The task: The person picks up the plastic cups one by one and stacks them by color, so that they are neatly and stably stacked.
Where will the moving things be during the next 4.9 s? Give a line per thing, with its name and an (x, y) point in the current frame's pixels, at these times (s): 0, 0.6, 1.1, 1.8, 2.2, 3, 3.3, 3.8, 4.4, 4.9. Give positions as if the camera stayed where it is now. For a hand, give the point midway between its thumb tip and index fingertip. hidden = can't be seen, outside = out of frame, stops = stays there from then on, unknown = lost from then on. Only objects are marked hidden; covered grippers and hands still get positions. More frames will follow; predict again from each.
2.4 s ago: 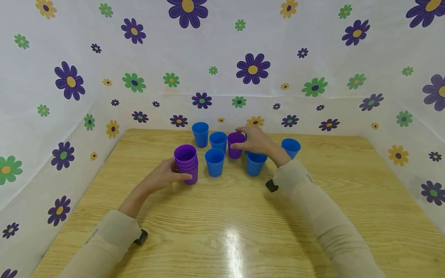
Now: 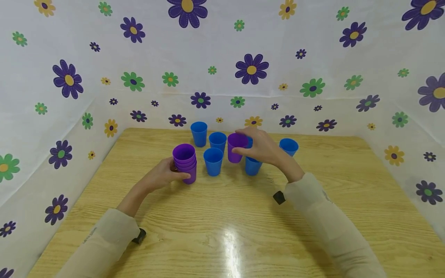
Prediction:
purple plastic cup: (236, 148) (236, 157) (233, 165) (222, 174) (210, 172) (197, 155) (194, 145) (189, 135) (184, 138) (182, 142)
right hand: (235, 141) (235, 151) (232, 159) (220, 168) (208, 167) (195, 148) (193, 138) (188, 128) (182, 131) (180, 136)

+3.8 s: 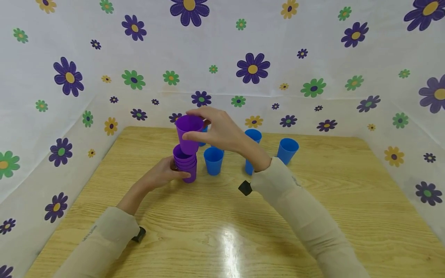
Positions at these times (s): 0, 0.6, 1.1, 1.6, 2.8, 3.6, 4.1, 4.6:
purple plastic cup: (190, 134) (185, 137) (183, 140) (183, 150) stops
right hand: (189, 127) (183, 130) (181, 135) (190, 142) (242, 143) (283, 137) (292, 139) (290, 142)

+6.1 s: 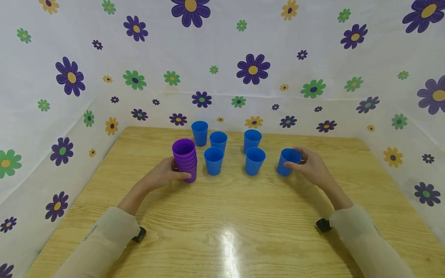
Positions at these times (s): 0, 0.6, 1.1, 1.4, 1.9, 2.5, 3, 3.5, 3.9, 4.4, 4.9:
stack of purple cups: (186, 165) (184, 163) (177, 156) (170, 151) (158, 144) stops
purple plastic cup: (184, 150) (181, 148) (173, 141) (167, 136) (154, 129) stops
left hand: (192, 166) (190, 164) (183, 158) (178, 153) (166, 146) (164, 144) (149, 133) (175, 141) (190, 144) (204, 148) (210, 153)

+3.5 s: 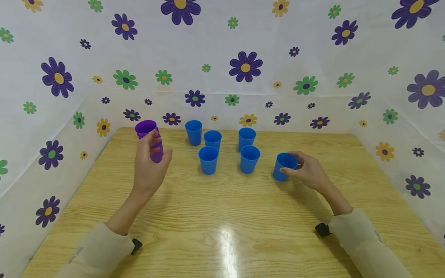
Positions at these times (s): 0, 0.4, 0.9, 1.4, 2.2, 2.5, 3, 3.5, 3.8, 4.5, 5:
blue plastic cup: (208, 160) (208, 160) (208, 160) (208, 160) (208, 159) (208, 160) (211, 157) (219, 151) (227, 147) (253, 143) (271, 143)
left hand: (168, 141) (183, 144) (198, 148) (204, 152) (210, 152) (211, 152) (215, 150) (222, 143) (230, 139) (256, 136) (274, 135)

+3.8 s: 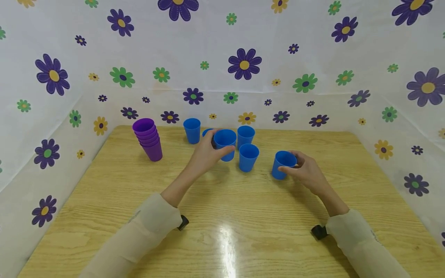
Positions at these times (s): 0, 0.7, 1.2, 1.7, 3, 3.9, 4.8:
blue plastic cup: (225, 145) (253, 142) (271, 141) (288, 141) (284, 157) stops
left hand: (228, 138) (255, 134) (273, 133) (289, 133) (277, 134) (250, 147) (246, 149)

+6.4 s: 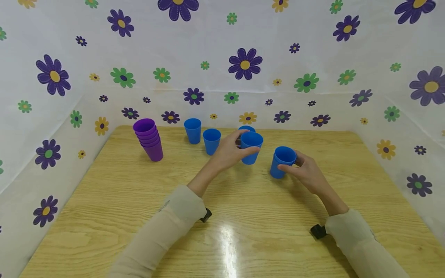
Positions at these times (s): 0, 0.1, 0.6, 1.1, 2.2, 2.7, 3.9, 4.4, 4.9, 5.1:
blue plastic cup: (251, 148) (254, 147) (268, 142) (280, 139) (291, 143) (291, 147) (287, 153) stops
left hand: (254, 139) (257, 138) (271, 133) (282, 129) (293, 134) (293, 135) (249, 134) (225, 130) (211, 132) (209, 134)

